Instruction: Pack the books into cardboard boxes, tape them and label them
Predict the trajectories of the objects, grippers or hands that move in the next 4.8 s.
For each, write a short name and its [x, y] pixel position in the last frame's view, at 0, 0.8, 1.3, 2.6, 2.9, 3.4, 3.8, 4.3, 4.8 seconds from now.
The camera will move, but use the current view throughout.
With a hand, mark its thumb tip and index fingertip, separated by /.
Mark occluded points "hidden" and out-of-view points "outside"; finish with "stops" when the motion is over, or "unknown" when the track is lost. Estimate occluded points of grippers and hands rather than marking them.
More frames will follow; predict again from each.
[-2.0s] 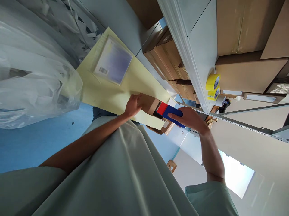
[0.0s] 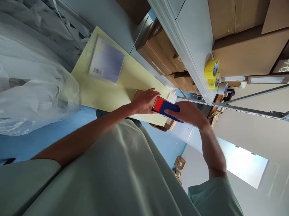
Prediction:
small brown cardboard box: [142, 98] [153, 102] [156, 104] [154, 103] [157, 107] [157, 106] [157, 106] [161, 108] [182, 118]
orange and blue tape dispenser: [167, 109] [168, 111] [167, 111] [161, 110] [179, 116] [171, 112] [170, 111] [170, 110] [202, 58]
left hand: [155, 113]/[162, 95] [151, 106]/[152, 102] [150, 108]/[152, 101] [154, 98]/[146, 95] [155, 98]/[145, 94] [154, 98]/[145, 95] [154, 98]/[146, 96] [157, 97]/[148, 90] [216, 78]/[217, 68]
right hand: [164, 110]/[174, 114] [165, 113]/[176, 116] [165, 113]/[174, 117] [167, 113]/[167, 112] [182, 118]/[185, 121] [174, 114]/[175, 114] unknown

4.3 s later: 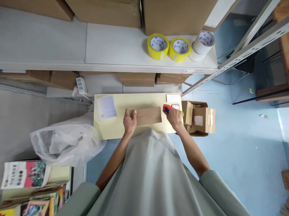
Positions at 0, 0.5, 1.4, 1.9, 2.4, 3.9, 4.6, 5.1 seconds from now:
small brown cardboard box: [146, 116] [136, 121] [144, 115] [146, 116] [146, 118] [139, 107] [143, 110] [144, 112]
orange and blue tape dispenser: [171, 111] [130, 50] [123, 49] stops
left hand: [135, 110]/[130, 108] [120, 61]/[122, 51] [142, 115]/[130, 111] [141, 114]/[130, 112] [132, 116]/[131, 115] [123, 112]/[122, 111] [127, 110]/[125, 115] [127, 111]/[127, 114]
right hand: [167, 112]/[171, 113] [127, 59]/[134, 53] [154, 113]/[162, 109] [158, 113]/[159, 111] [162, 114]/[160, 113] [159, 110]/[158, 113] [158, 108]/[160, 114] [161, 109]/[159, 113]

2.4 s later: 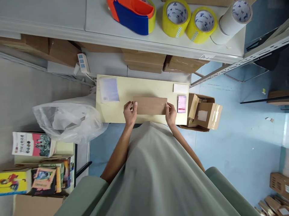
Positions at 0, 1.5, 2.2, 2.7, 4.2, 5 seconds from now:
small brown cardboard box: [150, 106] [144, 93] [147, 97] stops
pale purple wrapped book: [109, 90] [109, 90] [109, 90] [109, 90] [112, 91] [110, 80]
left hand: [136, 101]/[134, 101] [126, 97]/[125, 96] [130, 95]/[128, 100] [131, 96]/[130, 100] [105, 92]/[103, 92] [99, 81]/[96, 82]
right hand: [167, 104]/[165, 102] [165, 98]/[163, 102] [163, 97]/[164, 104] [167, 98]/[164, 102] [161, 109]/[166, 109] [170, 100]/[170, 99]

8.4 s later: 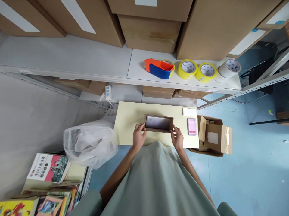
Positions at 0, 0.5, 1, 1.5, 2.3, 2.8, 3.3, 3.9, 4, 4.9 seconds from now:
left hand: [144, 128]/[146, 122] [145, 130]/[147, 116] [146, 128]/[147, 115] [149, 129]/[148, 120] [150, 127]/[148, 122] [150, 127]/[149, 122] [149, 124]/[149, 122] [149, 125]/[145, 116] [149, 125]/[146, 118] [149, 121]/[147, 117]
right hand: [172, 130]/[171, 124] [172, 127]/[170, 125] [166, 125]/[164, 122] [164, 130]/[165, 122] [165, 129]/[164, 123] [165, 128]/[163, 123] [165, 125]/[164, 124] [166, 124]/[169, 117] [166, 124]/[168, 119] [167, 121]/[168, 120]

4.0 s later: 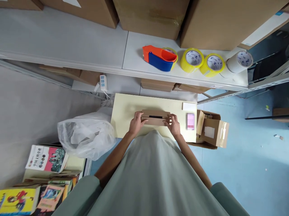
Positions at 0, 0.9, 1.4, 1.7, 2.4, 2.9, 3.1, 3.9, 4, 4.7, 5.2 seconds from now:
orange and blue tape dispenser: [160, 58] [160, 58] [160, 58] [160, 58] [160, 58] [160, 58] [160, 58] [160, 58] [160, 58] [153, 79] [145, 112]
left hand: [147, 120]/[144, 113] [147, 116]/[145, 112] [147, 116]/[144, 113] [147, 115]/[144, 113] [146, 115]/[144, 113] [149, 118]/[146, 116] [149, 118]/[147, 116] [145, 103]/[144, 103] [144, 93]/[144, 93] [111, 97]/[116, 94] [108, 113]/[108, 106]
right hand: [165, 120]/[167, 115] [166, 117]/[166, 116] [165, 118]/[166, 116] [165, 117]/[166, 115] [165, 118]/[166, 115] [167, 120]/[169, 118] [167, 119]/[169, 119] [166, 105]/[169, 101] [162, 90]/[166, 83] [146, 87]/[158, 75] [139, 120]/[144, 111]

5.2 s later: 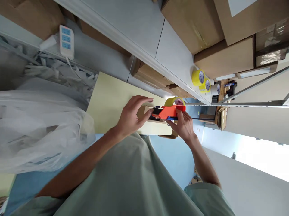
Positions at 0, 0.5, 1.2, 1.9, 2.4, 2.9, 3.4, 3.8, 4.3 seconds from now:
orange and blue tape dispenser: [169, 111] [163, 119] [175, 126] [162, 116] [161, 117] [161, 117] [161, 119] stops
left hand: [152, 109]/[154, 101] [150, 113]/[148, 115] [141, 113]/[139, 114] [141, 110]/[139, 113] [142, 111]/[141, 114] unknown
right hand: [166, 118]/[171, 110] [160, 126]/[165, 113] [169, 126]/[182, 129] [156, 117]/[169, 117] [156, 117]/[169, 117] [156, 118]/[169, 117] [155, 119]/[168, 119] stops

